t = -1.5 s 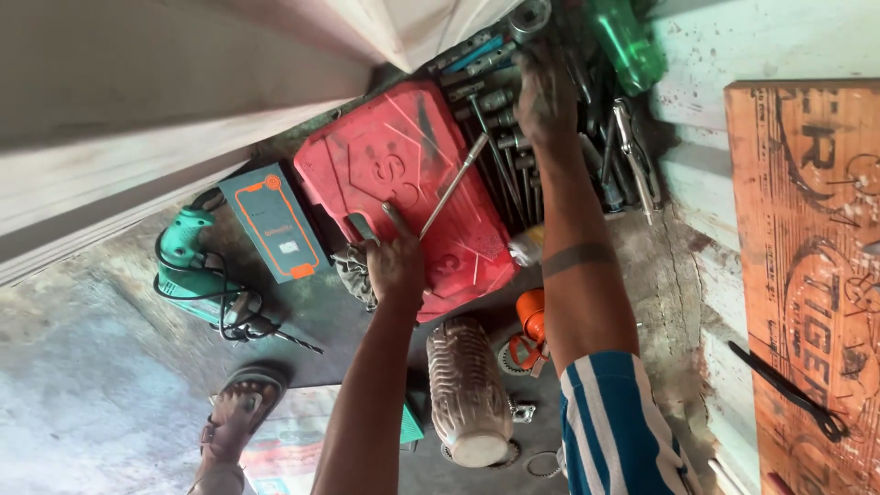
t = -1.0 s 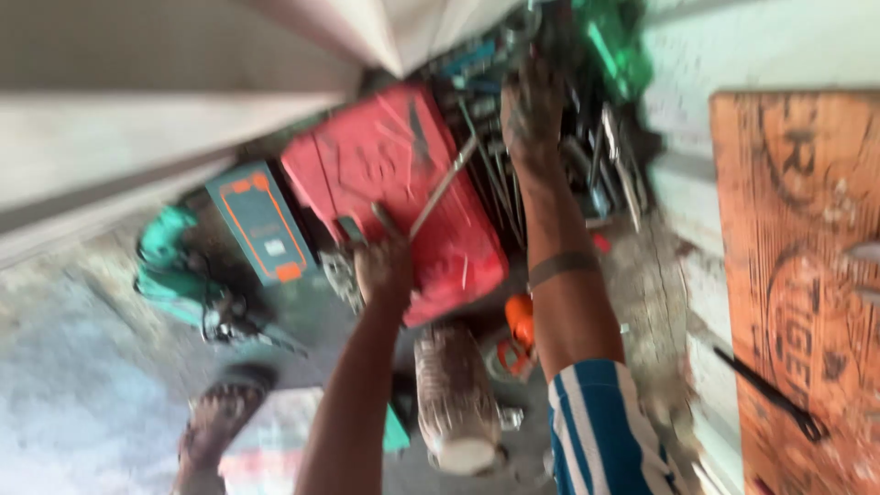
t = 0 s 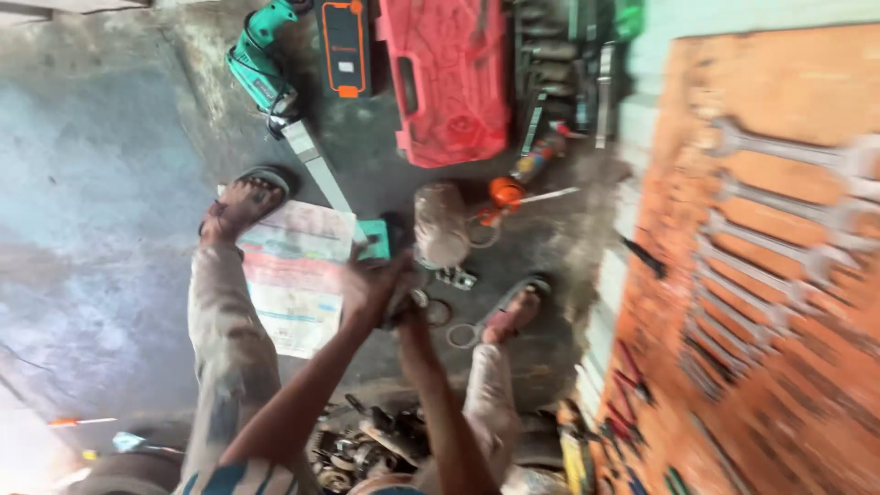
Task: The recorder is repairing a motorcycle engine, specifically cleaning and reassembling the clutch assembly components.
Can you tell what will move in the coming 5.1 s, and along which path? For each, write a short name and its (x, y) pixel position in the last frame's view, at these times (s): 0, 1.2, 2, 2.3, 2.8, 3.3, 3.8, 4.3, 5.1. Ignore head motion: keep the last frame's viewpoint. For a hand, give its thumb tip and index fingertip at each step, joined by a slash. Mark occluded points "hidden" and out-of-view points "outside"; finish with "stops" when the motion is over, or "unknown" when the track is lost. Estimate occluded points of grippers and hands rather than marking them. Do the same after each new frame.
blue-handled T socket wrench: (330, 190) outside outside outside outside outside outside outside outside
dirty grey rag: (396, 296) outside outside outside outside outside outside outside outside
left hand: (413, 266)/(379, 243) outside outside outside outside outside outside outside outside
right hand: (398, 301)/(393, 298) outside outside outside unknown

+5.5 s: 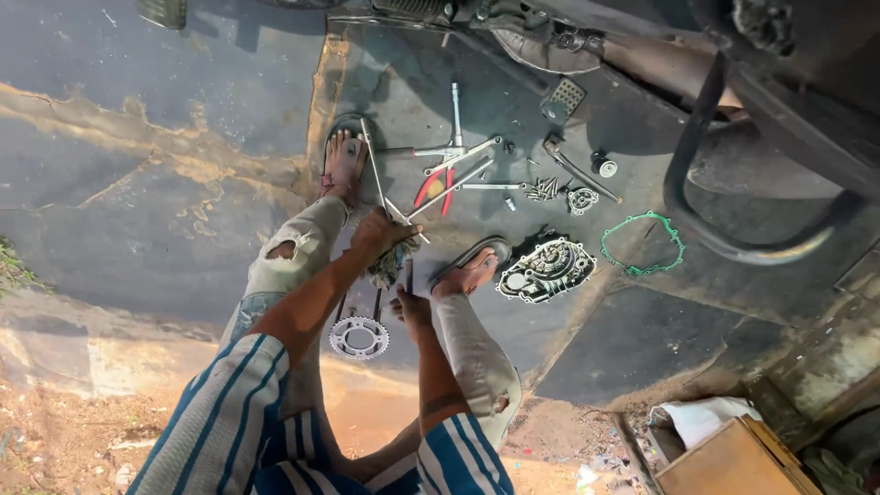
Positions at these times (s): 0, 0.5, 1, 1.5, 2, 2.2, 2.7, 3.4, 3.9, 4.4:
blue-handled T socket wrench: (380, 193) (456, 219) (471, 159) (434, 125) (404, 131) (408, 133) (405, 134) (470, 161) (479, 203) (453, 151)
dirty grey rag: (392, 258) (409, 264) (414, 162) (362, 188) (342, 219) (347, 219) (341, 201) (329, 208) (370, 232) hidden
slim dark-blue-handled hand tool: (408, 278) (422, 247) (436, 215) (450, 182) (437, 204) (429, 208) (410, 211) stops
small metal stool with sprocket seat: (359, 336) (365, 343) (399, 265) hidden hidden hidden hidden hidden hidden hidden
left hand: (418, 231)/(383, 217) (450, 269)/(428, 233) (454, 210)/(447, 173) (418, 141)/(417, 127) (403, 149)/(395, 129) (407, 146)/(400, 130) (410, 150)/(395, 128) (395, 118)/(377, 106) (498, 71)/(483, 63) (490, 21)/outside
right hand: (396, 286)/(392, 302) (369, 254)/(370, 263) (402, 209)/(404, 208) (434, 173)/(439, 189) (429, 192)/(434, 205) (424, 195)/(435, 197) (363, 192)/(374, 162) (476, 163)/(481, 161) (464, 230)/(480, 199) (431, 174)/(461, 146)

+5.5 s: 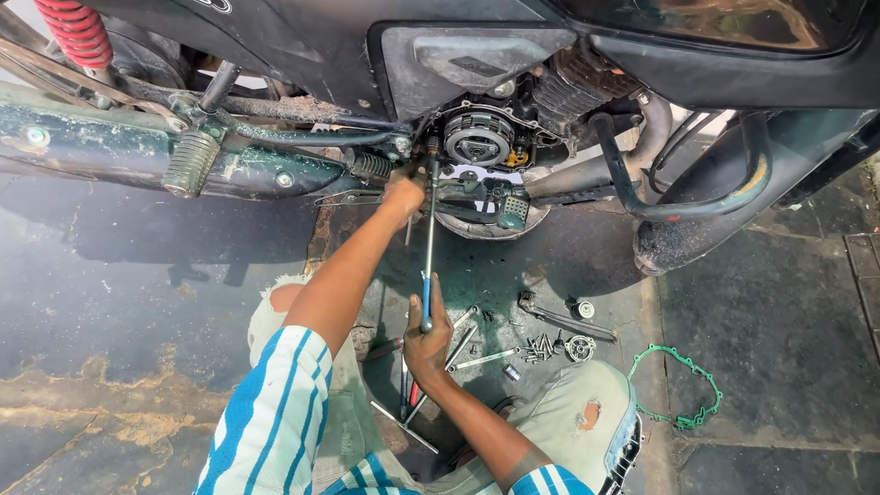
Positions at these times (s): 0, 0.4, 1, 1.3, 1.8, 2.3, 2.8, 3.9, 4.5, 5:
blue-handled T socket wrench: (429, 254) (440, 265) (427, 274) (423, 278) (439, 271) (456, 255) (471, 258) (488, 259) (489, 259) (482, 256)
left hand: (425, 168)/(429, 166) (433, 168)/(442, 176) (438, 169)/(445, 186) (437, 171)/(443, 187) (438, 167)/(445, 179) (434, 139)/(446, 160) (431, 135)/(445, 162) (493, 191)/(487, 161) (492, 191)/(483, 159) (382, 322)/(379, 291)
right hand: (413, 299)/(434, 274) (426, 313)/(444, 293) (413, 315)/(431, 292) (411, 315)/(427, 293) (432, 310)/(443, 288) (448, 295)/(460, 279) (468, 291)/(475, 279) (494, 303)/(483, 281) (477, 292)/(472, 274) (457, 288)/(447, 283)

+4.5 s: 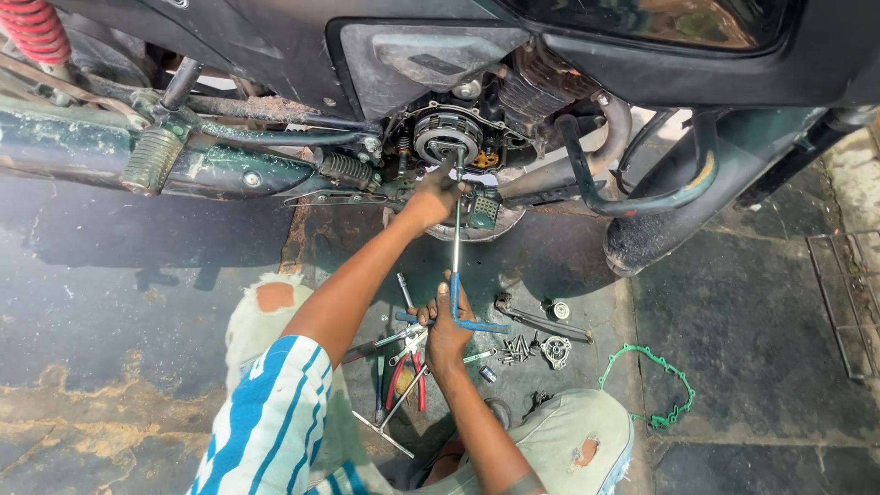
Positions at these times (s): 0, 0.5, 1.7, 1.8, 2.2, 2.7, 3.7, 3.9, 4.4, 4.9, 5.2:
blue-handled T socket wrench: (457, 254) (448, 251) (448, 237) (444, 241) (449, 236) (443, 254) (452, 252) (449, 247) (444, 241) (418, 242) (413, 242)
dirty grey rag: hidden (291, 337) (249, 320) stops
left hand: (460, 187)/(452, 156) (353, 320)/(350, 289) (428, 305)/(455, 282) (434, 318)/(452, 280) (431, 311)/(451, 278) (436, 311)/(448, 286) (453, 293)/(476, 276) (459, 287)/(474, 272) (456, 281)/(467, 276) (432, 273)/(438, 267) (426, 274)/(431, 261)
right hand: (442, 285)/(439, 269) (424, 283)/(414, 278) (531, 304)/(514, 298) (521, 284)/(506, 294) (532, 277)/(522, 287) (527, 300)/(520, 306) (424, 331)/(430, 325) (426, 325)/(446, 320) (430, 301)/(458, 280) (410, 285)/(419, 267) (409, 282)/(408, 267)

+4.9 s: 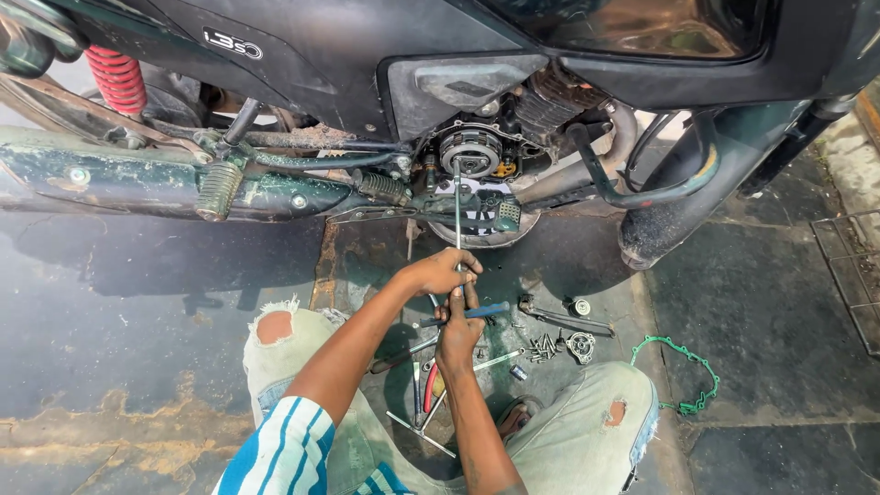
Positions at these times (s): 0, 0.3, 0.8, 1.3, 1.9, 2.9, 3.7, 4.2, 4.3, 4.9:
left hand: (473, 278)/(476, 272) (469, 278)/(470, 267) (441, 328)/(466, 291) (436, 311)/(457, 287) (468, 312)/(468, 294) (471, 287)/(474, 286) (471, 284)/(479, 279) (467, 276)/(477, 270) (465, 275)/(476, 270) (482, 278)/(489, 271)
right hand: (456, 289)/(460, 273) (453, 287)/(450, 273) (531, 299)/(508, 285) (520, 281)/(516, 283) (536, 276)/(524, 279) (477, 308)/(437, 302) (452, 310)/(466, 305) (481, 306)/(448, 289) (467, 301)/(452, 287) (475, 295)/(479, 285)

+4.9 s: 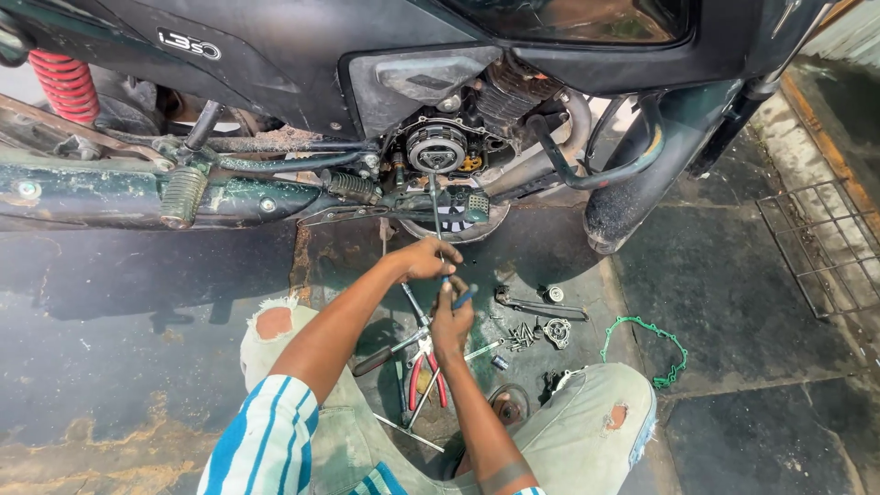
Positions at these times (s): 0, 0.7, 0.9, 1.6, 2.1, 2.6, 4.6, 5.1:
left hand: (453, 271)/(460, 264) (452, 274)/(453, 241) (434, 328)/(460, 259) (429, 313)/(445, 289) (461, 318)/(473, 282) (453, 306)/(430, 248) (427, 289)/(424, 281) (473, 318)/(474, 290)
right hand: (446, 287)/(450, 277) (464, 281)/(447, 277) (462, 278)/(438, 280) (507, 274)/(491, 293) (525, 252)/(508, 266) (514, 258)/(488, 266) (443, 270)/(433, 277) (486, 303)/(472, 319)

